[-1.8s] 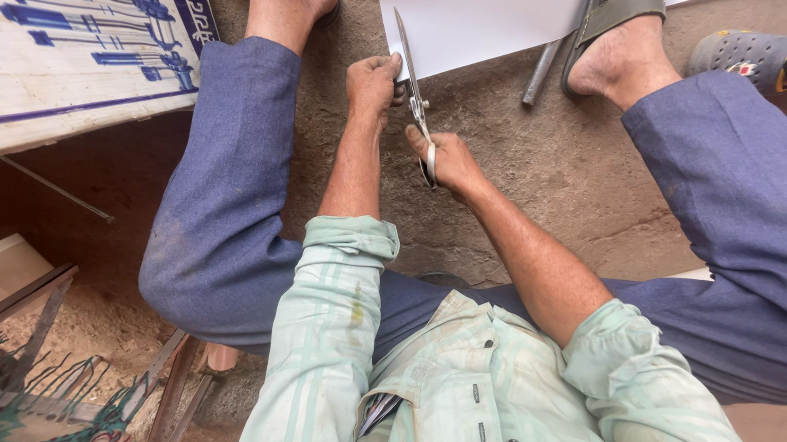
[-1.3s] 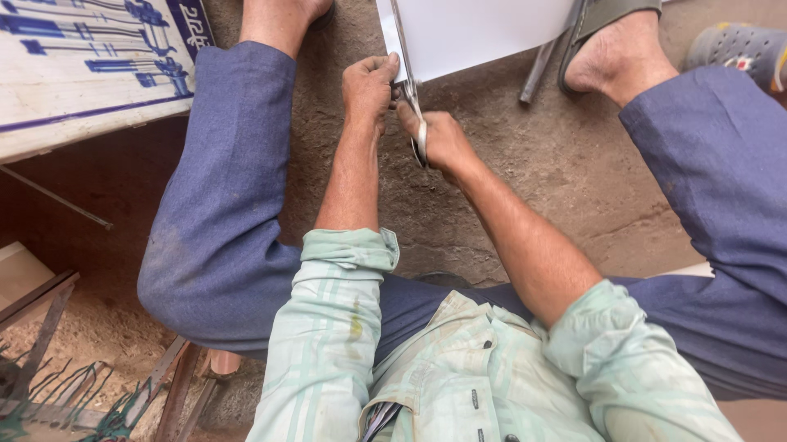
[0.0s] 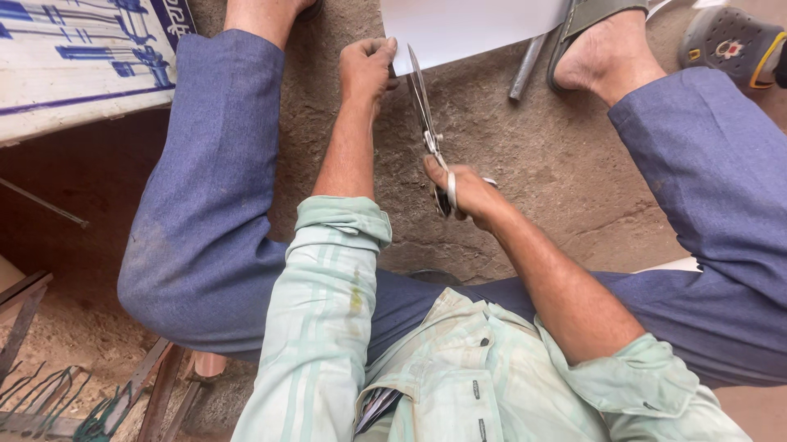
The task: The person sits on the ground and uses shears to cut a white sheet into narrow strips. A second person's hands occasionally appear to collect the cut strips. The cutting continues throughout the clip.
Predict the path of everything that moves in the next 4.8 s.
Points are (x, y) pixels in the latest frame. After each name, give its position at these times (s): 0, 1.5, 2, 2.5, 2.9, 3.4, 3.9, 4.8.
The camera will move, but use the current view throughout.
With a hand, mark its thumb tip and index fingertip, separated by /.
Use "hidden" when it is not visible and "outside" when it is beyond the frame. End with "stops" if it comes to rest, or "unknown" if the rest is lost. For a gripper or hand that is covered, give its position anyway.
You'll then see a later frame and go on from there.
large metal shears: (432, 140) (417, 99) (415, 90) (416, 89) (415, 73) (422, 53) (458, 145) (443, 119)
narrow white strip: hidden hidden hidden hidden hidden (387, 47) (500, 148) (500, 148)
left hand: (392, 41)/(392, 47) (389, 47)/(397, 58) (383, 22)/(392, 46) (388, 29)/(395, 50) (388, 31)/(397, 53) (387, 56)/(395, 68) (394, 46)/(404, 52) (402, 42)/(408, 55)
right hand: (432, 159)/(438, 197) (411, 126)/(427, 162) (408, 113)/(422, 152) (408, 114)/(424, 151) (410, 95)/(426, 133) (418, 81)/(423, 115) (463, 168)/(462, 208) (442, 141)/(444, 177)

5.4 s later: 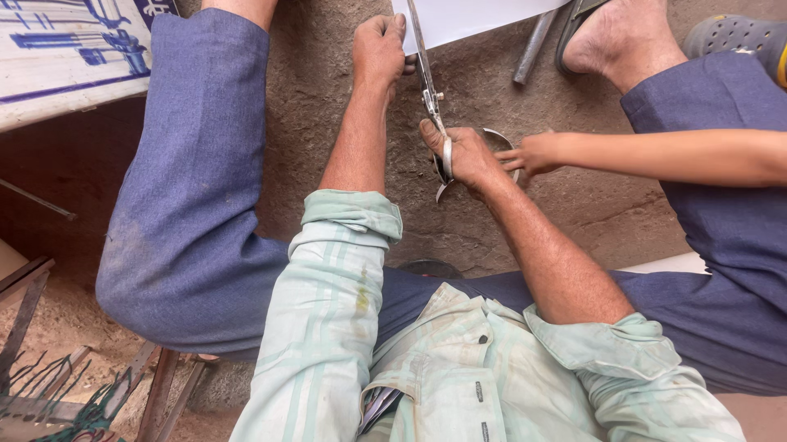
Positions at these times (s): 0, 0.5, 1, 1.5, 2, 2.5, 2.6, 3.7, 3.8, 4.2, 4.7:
large metal shears: (430, 98) (430, 94) (425, 74) (424, 51) (433, 31) (488, 134) (483, 148) (421, 141) (413, 138) (382, 110) (380, 113)
large white sheet: (472, 17) (473, 13) (477, 7) (483, 0) (499, 0) (499, 0) (499, 0) (431, 9) (429, 8) (431, 14) (427, 16)
narrow white strip: hidden hidden hidden hidden (400, 32) (501, 112) (501, 112) (501, 112) (501, 112) hidden hidden
left hand: (397, 16)/(408, 32) (399, 10)/(409, 28) (400, 15)/(409, 31) (400, 14)/(410, 30) (407, 49)/(413, 61) (410, 39)/(418, 44) (410, 15)/(414, 22) (343, 8)/(354, 28) (340, 12)/(351, 28) (337, 12)/(352, 38) (335, 17)/(351, 40)
right hand: (424, 126)/(439, 162) (419, 124)/(436, 158) (415, 106)/(434, 142) (413, 77)/(431, 117) (418, 73)/(433, 106) (483, 176)/(474, 200) (488, 176)/(471, 206) (421, 172)/(428, 200) (414, 169)/(421, 198) (378, 139)/(390, 169) (375, 146)/(392, 175)

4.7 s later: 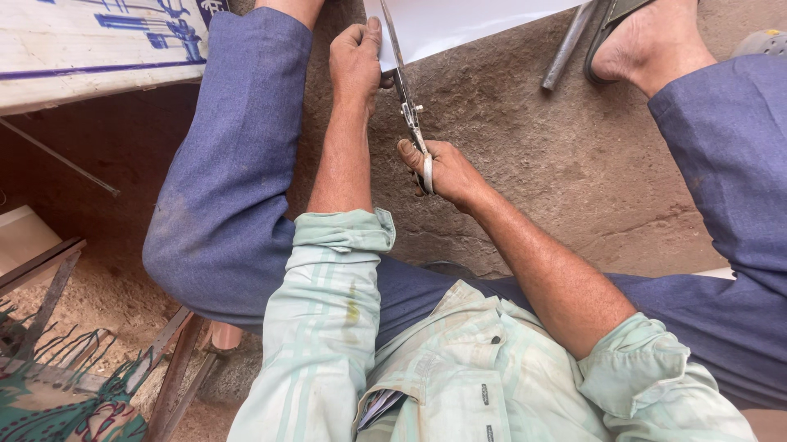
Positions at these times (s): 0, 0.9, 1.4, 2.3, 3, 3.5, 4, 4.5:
large metal shears: (409, 113) (403, 101) (401, 83) (416, 39) (447, 129) (440, 134) (418, 106) (412, 88)
large white sheet: (462, 21) (457, 23) (463, 18) (487, 4) (487, 4) (487, 4) (480, 7) (474, 11)
narrow white strip: hidden hidden hidden (371, 29) (527, 194) stops
left hand: (371, 21)/(384, 44) (369, 18)/(380, 45) (370, 16)/(380, 43) (369, 24)/(383, 47) (351, 30)/outside (384, 11)/(368, 14) (392, 25)/outside (389, 23)/outside
right hand: (403, 144)/(416, 175) (397, 132)/(409, 167) (394, 115)/(407, 149) (410, 75)/(415, 109) (454, 152)/(448, 191) (441, 150)/(439, 190) (416, 125)/(417, 164) (403, 113)/(412, 150)

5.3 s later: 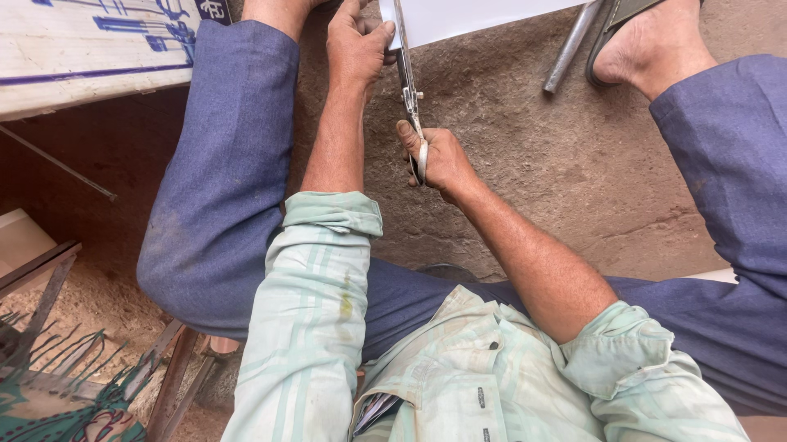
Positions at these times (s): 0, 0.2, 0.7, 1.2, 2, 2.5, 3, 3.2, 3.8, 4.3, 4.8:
large metal shears: (409, 98) (412, 83) (409, 65) (409, 43) (452, 106) (427, 96) (422, 79) (421, 81) (421, 83) (417, 56) (424, 32)
large white sheet: (475, 15) (471, 16) (472, 16) (483, 14) (492, 7) (478, 11) (476, 13) (474, 14) (475, 15) (475, 16) (499, 11)
narrow white strip: hidden hidden hidden (391, 19) (505, 74) (505, 74) (505, 74) (505, 74) hidden hidden hidden
left hand: (388, 24)/outside (390, 25)/outside (393, 27)/outside (391, 23)/outside (407, 66)/(406, 54) (400, 18)/(398, 1) (403, 26)/(393, 1) (404, 30)/(393, 2) (404, 32)/(395, 2) (406, 26)/outside (403, 38)/outside
right hand: (403, 124)/(410, 161) (405, 106)/(416, 144) (402, 87)/(412, 128) (402, 65)/(411, 109) (455, 133)/(446, 173) (426, 117)/(425, 159) (415, 100)/(420, 141) (415, 101)/(421, 142) (412, 106)/(420, 146) (408, 81)/(420, 121) (410, 55)/(420, 95)

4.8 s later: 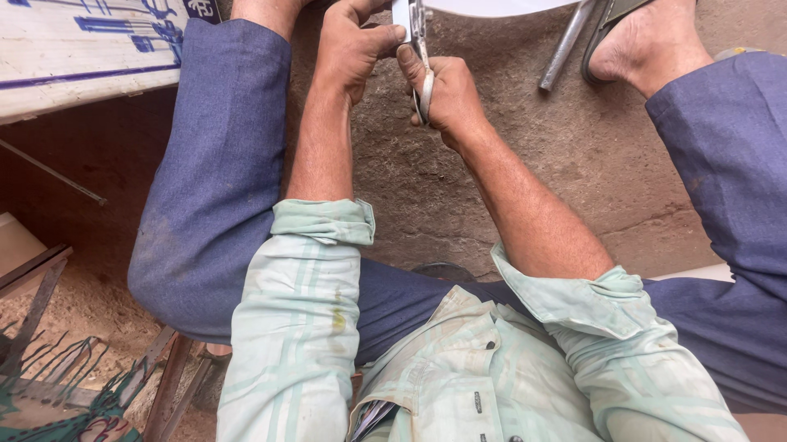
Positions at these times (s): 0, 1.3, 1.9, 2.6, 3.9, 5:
large metal shears: (418, 29) (427, 77) (429, 74) (427, 81) (450, 35) (442, 69)
large white sheet: (494, 7) (466, 14) (460, 16) (460, 18) (480, 14) (457, 18)
narrow white strip: (401, 17) (558, 169) hidden hidden hidden hidden
narrow white strip: hidden hidden hidden hidden (424, 112) (406, 95)
left hand: (396, 36)/outside (405, 27)/(397, 5) (406, 27)/(399, 23) (404, 34)/(398, 15) (413, 128)/(429, 105) (422, 20)/(415, 18)
right hand: (404, 53)/(415, 93) (422, 98)/(425, 142) (428, 98)/(428, 138) (419, 108)/(431, 145) (447, 66)/(442, 104) (436, 90)/(442, 133)

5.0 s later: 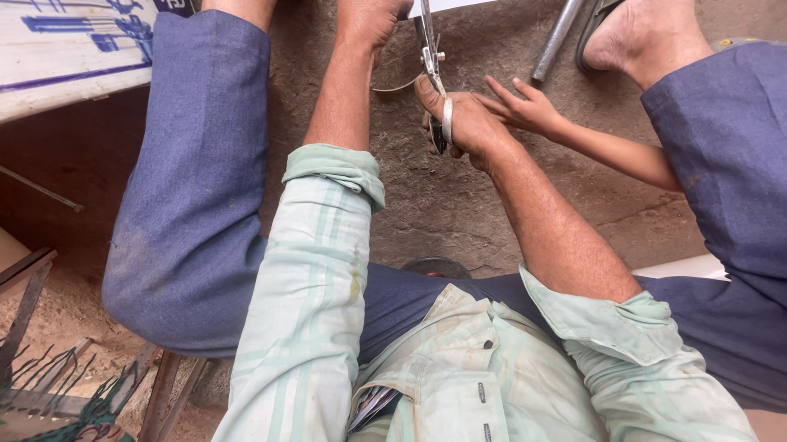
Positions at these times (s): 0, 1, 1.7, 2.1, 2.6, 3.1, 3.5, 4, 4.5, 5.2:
large metal shears: (430, 60) (428, 29) (444, 16) (479, 85) (466, 122) (450, 73) (447, 65) (447, 63) (442, 35) (461, 15)
large white sheet: (445, 5) (458, 3) outside outside (469, 4) (473, 0) (464, 5) (462, 2) (475, 4) (479, 2)
narrow white strip: hidden hidden (395, 30) (567, 99) (567, 99) (567, 99) hidden hidden hidden hidden
left hand: (409, 7)/(402, 5) (412, 4)/outside (394, 62)/(391, 19) (448, 91)/(457, 81) (418, 6)/outside (420, 17)/outside (418, 19)/outside (419, 9)/outside (422, 14)/outside (410, 63)/(407, 19)
right hand: (424, 83)/(432, 127) (417, 53)/(427, 99) (433, 55)/(443, 97) (483, 121)/(477, 164) (469, 147)/(465, 188) (445, 98)/(453, 140) (438, 93)/(449, 134) (436, 96)/(450, 132) (431, 64)/(447, 105) (456, 34)/(455, 75)

